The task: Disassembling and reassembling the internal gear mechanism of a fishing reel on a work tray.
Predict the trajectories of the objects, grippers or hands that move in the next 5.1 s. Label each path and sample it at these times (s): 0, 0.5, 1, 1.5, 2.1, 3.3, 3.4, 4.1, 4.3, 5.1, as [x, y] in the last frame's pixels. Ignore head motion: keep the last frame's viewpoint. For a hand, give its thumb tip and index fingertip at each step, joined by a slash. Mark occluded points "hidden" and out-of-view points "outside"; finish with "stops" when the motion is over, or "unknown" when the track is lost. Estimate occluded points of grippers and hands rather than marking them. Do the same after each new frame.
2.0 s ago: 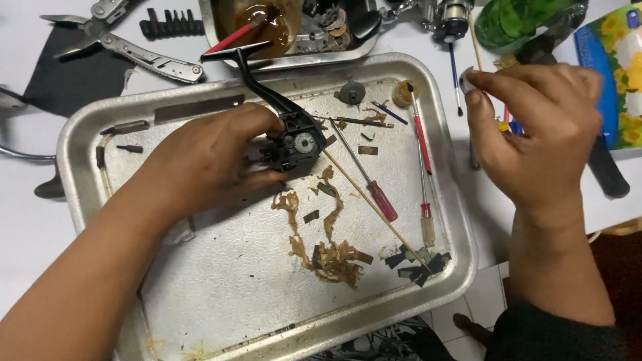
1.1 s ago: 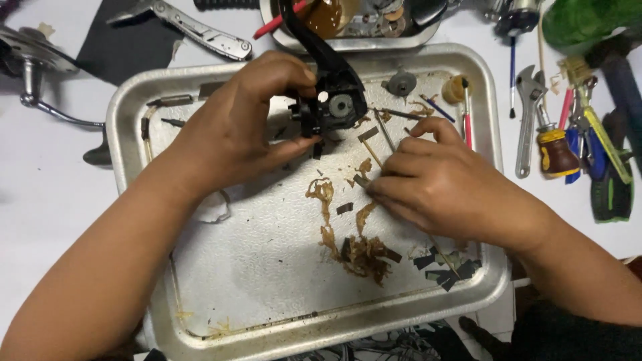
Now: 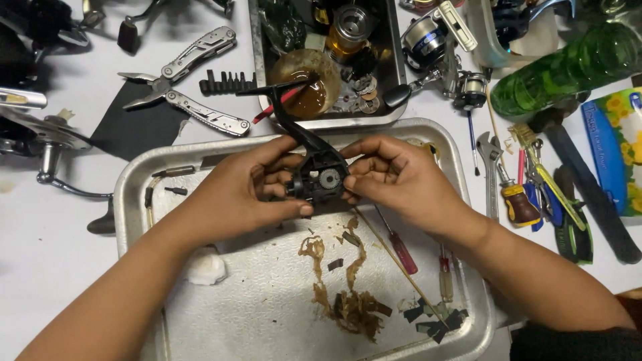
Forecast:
black fishing reel body: [321, 174] [311, 168] [310, 167] [310, 168] [311, 170] [319, 183] [319, 185] [318, 182] stops
small grey metal slider block: hidden hidden hidden hidden hidden [379, 158] [378, 166] [371, 171] stops
left hand: [307, 216]/[294, 138] [297, 205]/[284, 128] [296, 205]/[283, 128] [297, 206]/[284, 129] [298, 205]/[286, 131] [302, 219]/[296, 140] [301, 220]/[297, 141] [302, 218]/[297, 141] stops
right hand: [350, 186]/[344, 158] [383, 75]/[365, 64] [375, 81]/[364, 76] [370, 83]/[374, 76] [373, 86]/[372, 84] [396, 162]/[372, 140] [394, 164]/[374, 150] [376, 197]/[363, 152] [385, 177]/[365, 165] [375, 188]/[366, 159]

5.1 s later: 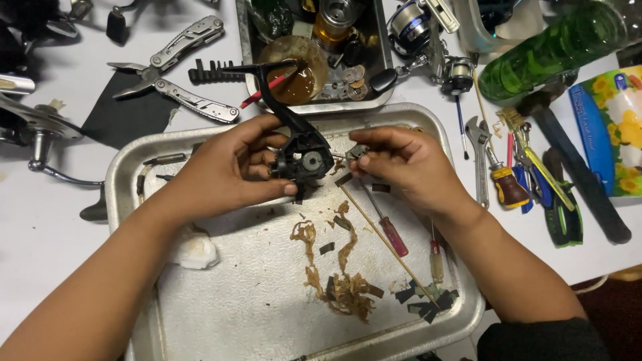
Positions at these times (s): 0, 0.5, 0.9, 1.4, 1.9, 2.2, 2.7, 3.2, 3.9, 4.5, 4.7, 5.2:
small grey metal slider block: [356, 152] [352, 159] [352, 165] [354, 159] [355, 157] [356, 163] hidden hidden hidden [335, 167] [331, 167] [335, 170]
left hand: [290, 190]/[282, 120] [291, 193]/[281, 120] [291, 193]/[280, 119] [291, 192]/[281, 121] [291, 193]/[281, 120] [290, 192]/[279, 119] [290, 197]/[284, 120] [291, 203]/[293, 128] [291, 201]/[288, 124] [292, 204]/[297, 130] stops
right hand: [363, 166]/[354, 138] [361, 168]/[353, 146] [362, 168]/[352, 150] [363, 169]/[354, 145] [362, 175]/[354, 144] [354, 178]/[350, 150] [345, 187]/[327, 163] [331, 191]/[323, 172] [330, 190]/[324, 160] [340, 181]/[335, 156] [336, 179]/[335, 156] [341, 172]/[341, 159]

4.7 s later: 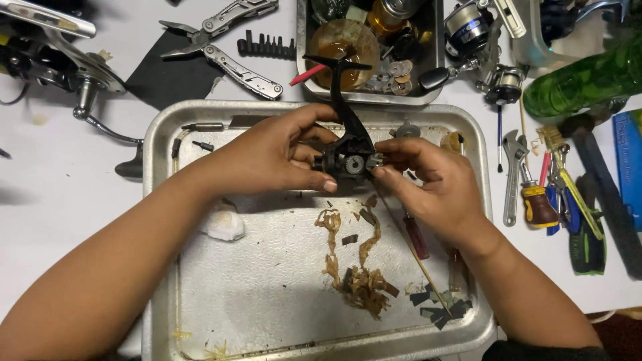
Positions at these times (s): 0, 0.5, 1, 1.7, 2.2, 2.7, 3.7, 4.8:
black fishing reel body: [349, 158] [350, 160] [351, 159] [349, 168] [350, 169] [350, 169] [356, 174] [363, 177]
small grey metal slider block: [374, 160] [377, 165] [430, 127] [356, 175] [357, 176] [357, 175] [362, 180] [368, 185]
left hand: [331, 190]/[343, 121] [329, 192]/[341, 120] [331, 189]/[340, 116] [331, 199]/[346, 129] [331, 201]/[347, 130] [333, 201]/[351, 133] [336, 205]/[355, 140] [341, 212]/[368, 154]
right hand: [378, 173]/[379, 150] [383, 167]/[385, 154] [434, 140]/[419, 139] [367, 178]/[368, 161] [365, 180]/[372, 163] [365, 179]/[372, 163] [383, 172]/[394, 149] [368, 194]/[384, 147]

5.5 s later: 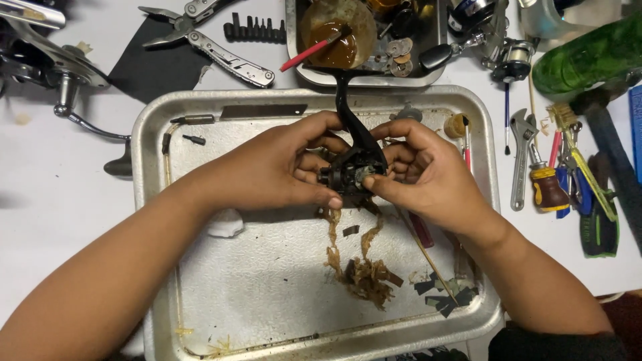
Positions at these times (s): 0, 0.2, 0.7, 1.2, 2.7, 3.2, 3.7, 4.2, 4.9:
black fishing reel body: [357, 168] [355, 167] [355, 167] [354, 158] [343, 171] [349, 154] stops
small grey metal slider block: [365, 174] [363, 172] [363, 172] [362, 166] hidden [389, 147] [405, 136] [402, 139] [360, 155]
left hand: [335, 208]/[358, 133] [336, 203]/[355, 129] [336, 204]/[355, 125] [332, 183]/[348, 117] [337, 207]/[356, 146] [340, 195]/[347, 117] [340, 188]/[341, 110] [341, 188]/[338, 104] [345, 193]/[346, 112]
right hand: [366, 187]/[372, 141] [371, 177]/[373, 137] [374, 176]/[373, 137] [383, 176]/[380, 131] [362, 176]/[366, 166] [398, 151]/[398, 132] [421, 136]/[404, 125] [417, 144]/[410, 134] [368, 168]/[368, 152]

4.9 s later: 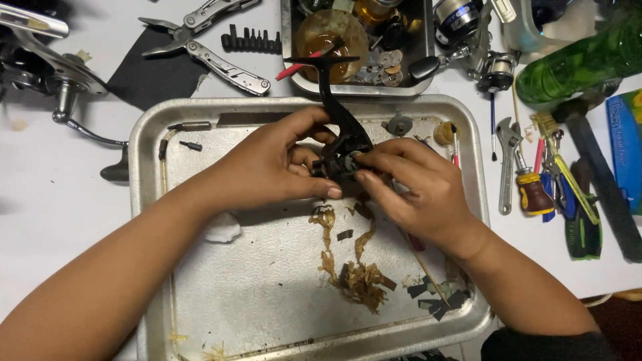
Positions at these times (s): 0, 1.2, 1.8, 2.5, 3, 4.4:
black fishing reel body: [344, 157] [347, 167] [346, 179] [345, 180] [346, 174] [350, 177]
small grey metal slider block: [352, 160] [354, 172] [352, 184] stops
left hand: [338, 197]/[339, 119] [331, 202]/[340, 128] [332, 211]/[352, 147] [334, 210]/[357, 157] [338, 207]/[360, 154] [340, 209]/[358, 149]
right hand: [360, 173]/[360, 157] [361, 175]/[369, 167] [356, 186]/[364, 178] [355, 189]/[366, 178] stops

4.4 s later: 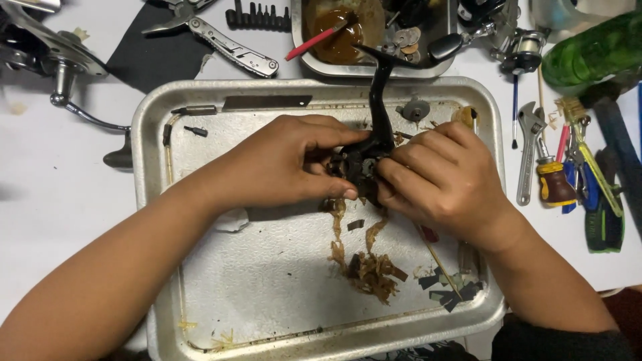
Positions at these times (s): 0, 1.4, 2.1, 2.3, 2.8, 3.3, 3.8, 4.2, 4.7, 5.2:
black fishing reel body: [363, 162] [366, 154] [374, 145] [375, 145] [370, 149] [368, 153] [365, 152] [365, 151] [369, 153] [375, 152]
small grey metal slider block: [369, 166] [372, 158] [382, 151] [381, 151] [374, 153] [373, 157] [370, 156] [368, 155] [376, 158] [383, 158]
left hand: [353, 197]/[372, 133] [357, 194]/[372, 127] [354, 178]/[369, 120] [352, 182]/[368, 122] [353, 187]/[369, 128] stops
right hand: [370, 171]/[385, 165] [378, 163]/[386, 159] [390, 155]/[411, 134] [392, 160]/[408, 121] [383, 163]/[393, 149] [378, 163]/[392, 152] [378, 163]/[389, 151] [379, 162]/[386, 146] [387, 162]/[399, 150] [378, 168]/[398, 95]

